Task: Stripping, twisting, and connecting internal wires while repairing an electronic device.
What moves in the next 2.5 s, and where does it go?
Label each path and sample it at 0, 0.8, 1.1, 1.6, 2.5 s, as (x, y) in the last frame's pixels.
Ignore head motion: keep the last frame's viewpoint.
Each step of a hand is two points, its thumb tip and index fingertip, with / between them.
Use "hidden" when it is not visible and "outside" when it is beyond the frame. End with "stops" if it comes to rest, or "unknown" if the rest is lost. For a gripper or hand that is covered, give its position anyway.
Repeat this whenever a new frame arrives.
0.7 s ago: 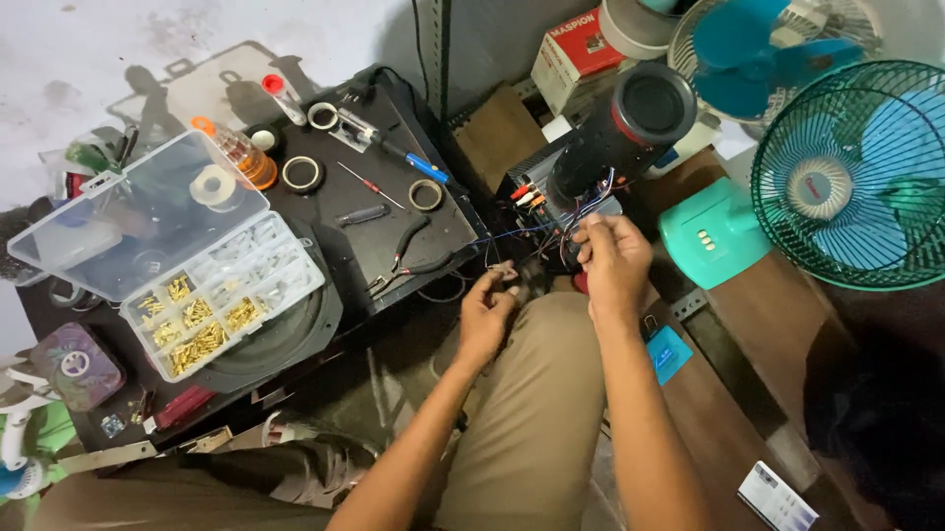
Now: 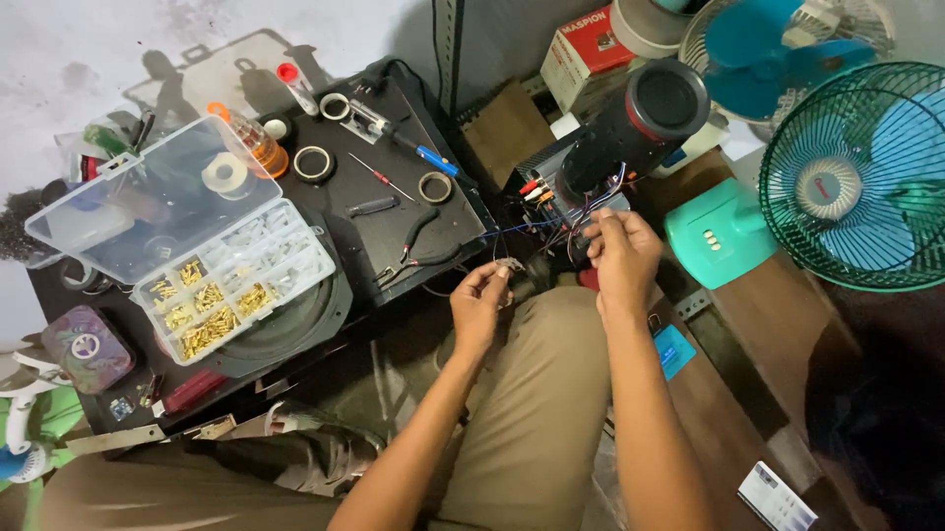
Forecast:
left hand: (505, 271)/(503, 265) (499, 265)/(495, 255) (509, 265)/(508, 260) (514, 293)/(518, 291) (432, 390)/(442, 383)
right hand: (606, 213)/(594, 218) (610, 215)/(600, 212) (615, 215)/(607, 211) (612, 223)/(613, 213) (577, 230)/(580, 214)

